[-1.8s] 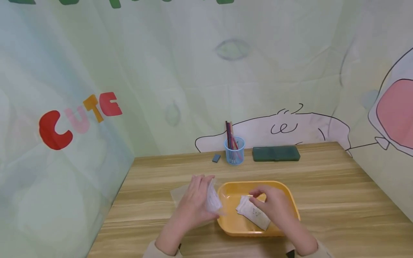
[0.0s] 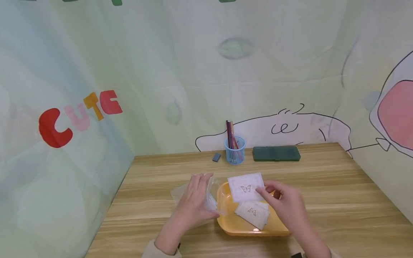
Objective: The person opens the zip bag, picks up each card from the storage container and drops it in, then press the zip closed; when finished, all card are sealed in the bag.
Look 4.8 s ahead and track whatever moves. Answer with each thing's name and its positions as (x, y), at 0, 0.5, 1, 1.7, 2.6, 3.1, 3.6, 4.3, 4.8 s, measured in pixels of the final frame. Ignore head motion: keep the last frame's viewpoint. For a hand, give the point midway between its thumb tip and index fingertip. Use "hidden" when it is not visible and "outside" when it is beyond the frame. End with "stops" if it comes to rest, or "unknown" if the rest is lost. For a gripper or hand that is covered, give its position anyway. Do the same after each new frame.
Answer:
white butterfly card: (247, 188) (233, 191) (229, 190) (217, 197) hidden hidden hidden hidden hidden
white butterfly card: (252, 213) (252, 213) (252, 213) (252, 213) (252, 213) (251, 212) (252, 213) (250, 203) (246, 190)
right hand: (250, 187) (238, 188) (232, 184) (214, 196) (250, 201) (253, 216) (253, 217) (250, 197) (251, 182)

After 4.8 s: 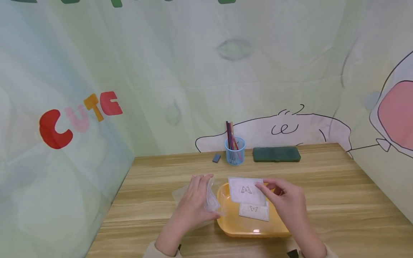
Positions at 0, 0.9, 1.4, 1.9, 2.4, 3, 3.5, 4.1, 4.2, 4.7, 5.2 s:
white butterfly card: (247, 191) (230, 196) (223, 198) (216, 200) hidden hidden hidden hidden hidden hidden hidden
white butterfly card: (254, 211) (254, 211) (254, 211) (254, 211) (254, 211) (254, 211) (254, 209) (249, 202) (252, 201) (246, 192) (231, 194)
right hand: (251, 183) (234, 185) (221, 184) (212, 192) (211, 196) (256, 204) (256, 210) (253, 197) (253, 191) (249, 181) (235, 183)

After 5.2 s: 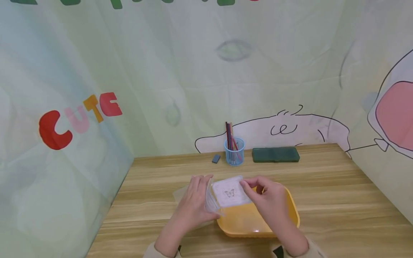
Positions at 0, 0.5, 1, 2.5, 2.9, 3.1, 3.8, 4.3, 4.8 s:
clear plastic zip bag: (200, 199) (201, 199) (201, 199) (225, 191) (237, 202) (236, 205) (240, 207) stops
white butterfly card: (230, 192) (224, 196) (217, 198) hidden hidden hidden hidden hidden hidden
left hand: (208, 195) (210, 195) (210, 195) (210, 178) (214, 182) (214, 182) (225, 187) (226, 188) (219, 187)
right hand: (234, 182) (222, 185) (211, 194) (227, 184) (241, 180) (240, 183) (234, 187) (233, 189) (241, 188)

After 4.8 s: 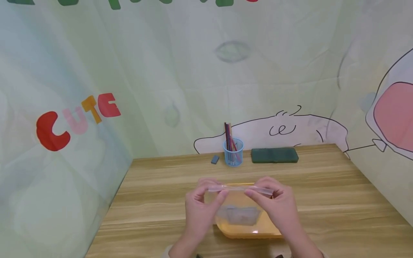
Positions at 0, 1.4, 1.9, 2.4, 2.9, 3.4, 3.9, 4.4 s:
clear plastic zip bag: (239, 206) (228, 203) (210, 196) (192, 193) (185, 198) (185, 208) (190, 213) (190, 214)
left hand: (218, 188) (200, 182) (181, 170) (163, 165) (164, 172) (168, 183) (170, 190) (169, 193)
right hand: (240, 189) (242, 187) (218, 202) (210, 217) (199, 220) (198, 225) (198, 229) (197, 229)

